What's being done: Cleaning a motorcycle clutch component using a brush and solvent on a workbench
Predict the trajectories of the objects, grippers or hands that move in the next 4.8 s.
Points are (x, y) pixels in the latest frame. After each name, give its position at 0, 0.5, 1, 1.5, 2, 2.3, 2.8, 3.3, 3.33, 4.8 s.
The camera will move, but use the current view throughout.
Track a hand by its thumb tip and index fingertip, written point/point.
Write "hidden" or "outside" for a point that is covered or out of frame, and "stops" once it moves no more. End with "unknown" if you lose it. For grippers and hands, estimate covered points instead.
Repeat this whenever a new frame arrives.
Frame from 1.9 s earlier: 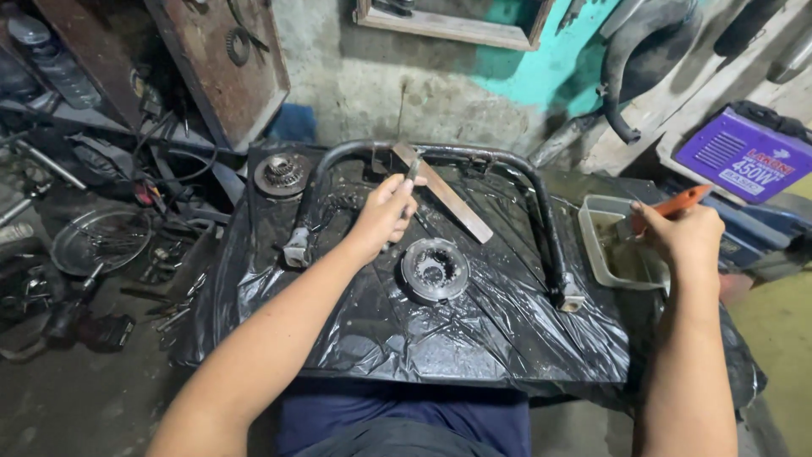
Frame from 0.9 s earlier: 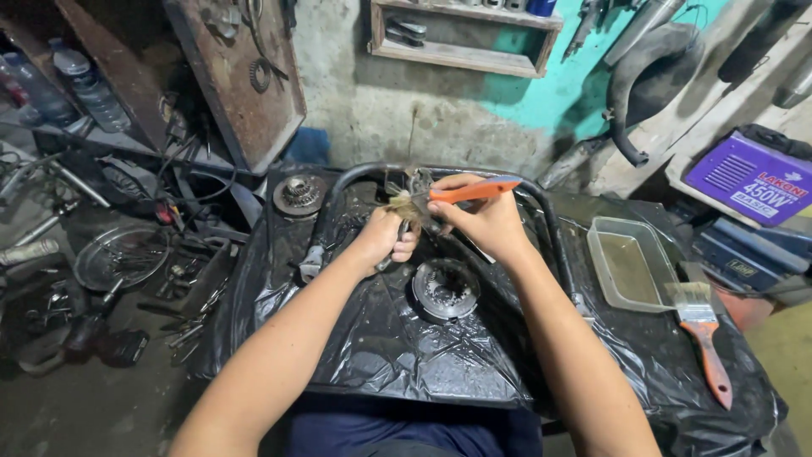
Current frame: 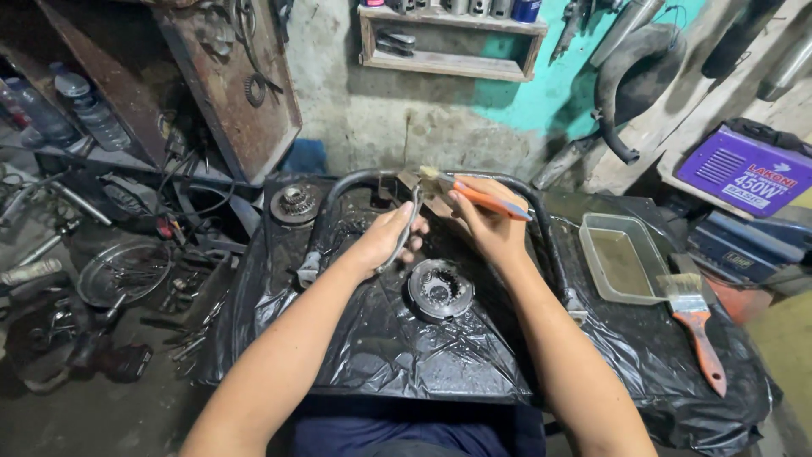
orange paintbrush with blue tip: (469, 194) (459, 230) (462, 242) (446, 253) (459, 239) (446, 249) (457, 240) (473, 226) (471, 227) (466, 233)
left hand: (414, 201)/(422, 228) (405, 196)/(412, 228) (411, 205)/(402, 246) (410, 206)/(403, 248) (411, 206)/(410, 239) (411, 215)/(412, 234) (415, 213)/(421, 228) (426, 224)/(424, 230) (425, 225)/(424, 230) (421, 216)/(424, 233)
right hand: (452, 195)/(455, 183) (442, 225)/(440, 210) (445, 240)/(442, 232) (428, 251)/(430, 241) (444, 230)/(446, 212) (427, 245)/(427, 229) (438, 236)/(439, 223) (458, 218)/(460, 207) (455, 219)/(458, 208) (451, 229)/(448, 218)

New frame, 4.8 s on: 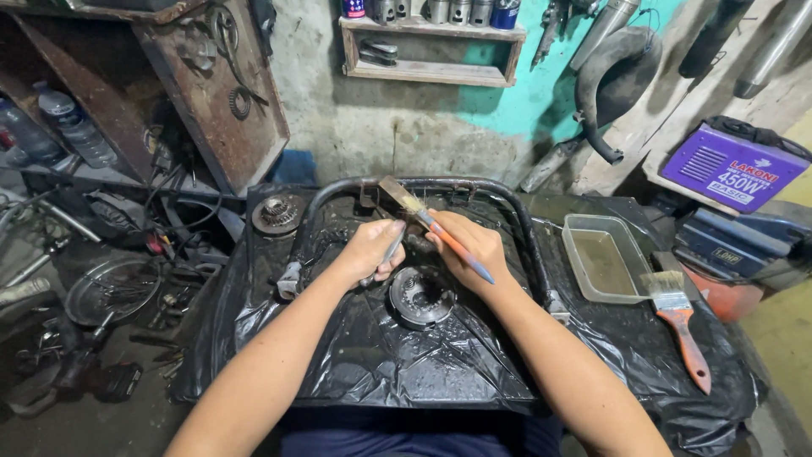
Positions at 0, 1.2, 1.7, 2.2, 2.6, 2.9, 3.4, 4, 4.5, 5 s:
metal ratchet wrench: (393, 244) (392, 244) (392, 246) (394, 239) (397, 241) (395, 247) (392, 242) (372, 222) (387, 219) (394, 241)
orange paintbrush with blue tip: (445, 237) (451, 233) (441, 243) (429, 261) (457, 231) (447, 247) (446, 249) (459, 247) (461, 241) (448, 238)
left hand: (404, 221)/(408, 239) (403, 216)/(398, 253) (403, 219)/(398, 252) (403, 231)/(401, 249) (403, 219)/(406, 253) (406, 220)/(409, 245) (397, 216)/(401, 245) (413, 221)/(381, 235) (402, 216)/(402, 233) (404, 214)/(407, 259)
right hand: (430, 234)/(427, 222) (435, 228)/(435, 212) (431, 242)/(438, 243) (418, 256)/(427, 260) (445, 229)/(449, 230) (435, 244)/(440, 246) (432, 247)/(436, 243) (443, 248)/(445, 244) (445, 238)/(446, 238) (431, 236)/(431, 226)

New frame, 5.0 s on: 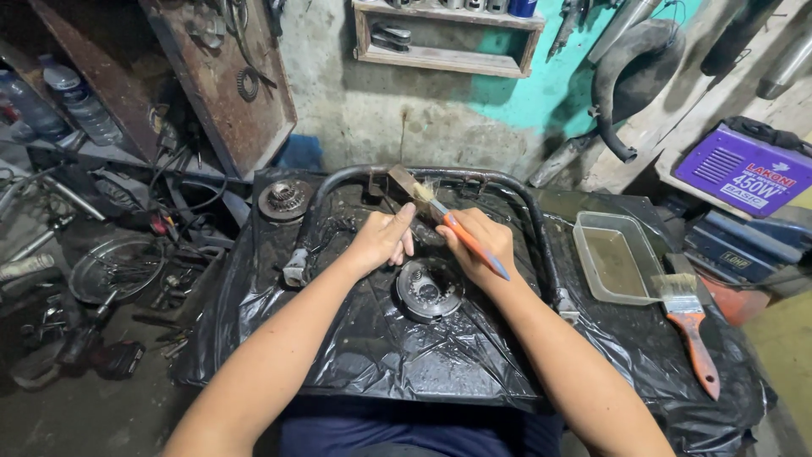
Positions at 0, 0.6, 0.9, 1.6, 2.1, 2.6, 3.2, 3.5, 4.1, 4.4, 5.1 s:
orange paintbrush with blue tip: (458, 230) (450, 233) (461, 230) (458, 223) (466, 215) (443, 237) (429, 244) (475, 210) (457, 219) (451, 230) (457, 219)
left hand: (413, 204)/(415, 250) (402, 200)/(403, 242) (399, 195)/(393, 237) (403, 195)/(388, 232) (403, 195)/(388, 233) (405, 200)/(397, 234) (402, 201)/(403, 229) (405, 202)/(405, 235) (409, 216)/(409, 234) (417, 224)/(418, 230) (414, 213)/(407, 239)
right hand: (441, 227)/(441, 217) (439, 229)/(436, 217) (448, 228)/(449, 219) (447, 223)/(446, 211) (452, 214)/(456, 200) (438, 235)/(437, 230) (419, 243)/(419, 228) (462, 207)/(469, 199) (447, 219)/(447, 208) (440, 227)/(437, 217) (444, 218)/(448, 216)

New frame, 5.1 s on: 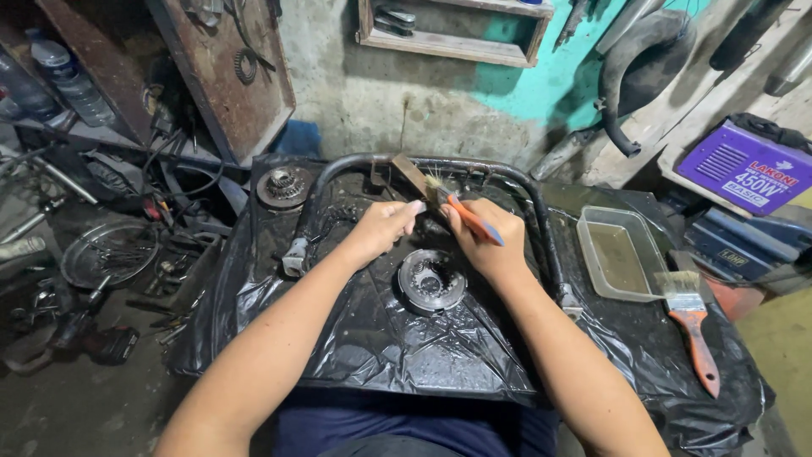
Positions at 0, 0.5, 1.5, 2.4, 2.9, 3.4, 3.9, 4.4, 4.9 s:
metal ratchet wrench: (411, 211) (417, 207) (417, 209) (413, 190) (409, 202) stops
orange paintbrush with blue tip: (462, 212) (474, 211) (499, 192) (447, 226) (457, 218) (472, 206) (458, 213) (443, 231) (468, 210)
left hand: (418, 204)/(410, 231) (414, 212)/(420, 225) (412, 212)/(420, 221) (411, 220)/(394, 231) (416, 215)/(397, 235) (419, 215)/(400, 236) (418, 212)/(399, 235) (413, 220)/(399, 233) (418, 212)/(401, 236)
right hand: (449, 210)/(453, 209) (461, 205)/(459, 203) (486, 184)/(492, 178) (433, 226)/(432, 213) (444, 215)/(446, 203) (457, 205)/(459, 191) (448, 212)/(447, 190) (427, 232)/(424, 212) (454, 204)/(457, 183)

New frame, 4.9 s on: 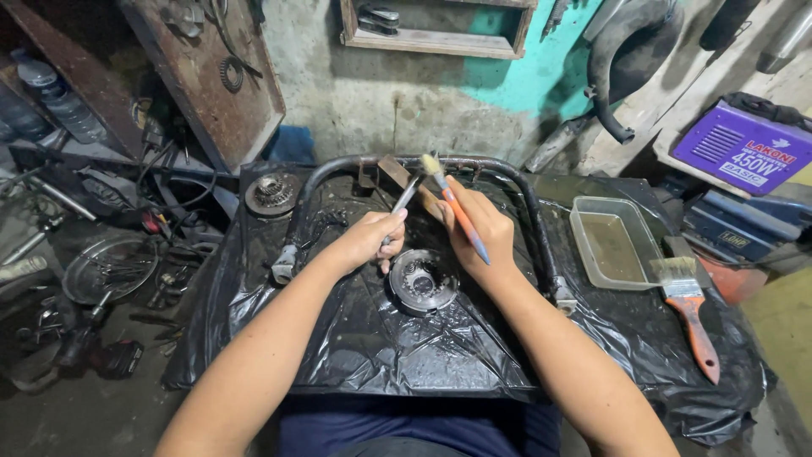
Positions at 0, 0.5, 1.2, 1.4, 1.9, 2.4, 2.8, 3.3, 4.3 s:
orange paintbrush with blue tip: (455, 208) (444, 219) (446, 214) (451, 214) (437, 227) (442, 223) (448, 213) (436, 227) (427, 236)
right hand: (441, 202)/(443, 181) (430, 215)/(427, 196) (437, 214)/(436, 191) (439, 210)/(438, 188) (422, 223)/(423, 206) (428, 223)/(432, 207) (444, 210)/(445, 189) (425, 222)/(424, 204) (414, 232)/(411, 215)

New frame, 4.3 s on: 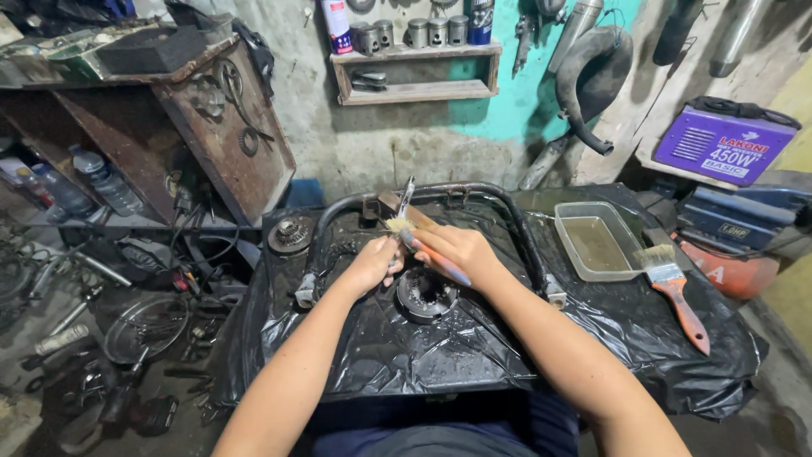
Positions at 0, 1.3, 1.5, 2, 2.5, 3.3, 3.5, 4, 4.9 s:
orange paintbrush with blue tip: (428, 251) (446, 244) (447, 241) (444, 252) (465, 218) (455, 236) (471, 221) stops
wooden-handled wire brush: (419, 220) (419, 220) (419, 220) (419, 220) (419, 220) (419, 220) (419, 220) (419, 202) (408, 198)
left hand: (399, 235)/(401, 255) (405, 237)/(403, 261) (405, 237)/(403, 261) (403, 243)/(404, 263) (409, 243)/(406, 264) (396, 230)/(404, 252) (397, 230)/(405, 252) (392, 227)/(408, 235) (401, 242)/(402, 234)
right hand: (416, 249)/(411, 235) (421, 243)/(419, 225) (427, 237)/(427, 220) (421, 254)/(417, 238) (453, 215)/(453, 204) (459, 249)/(440, 221) (462, 243)/(446, 217) (425, 225)/(438, 216) (406, 218)/(434, 208)

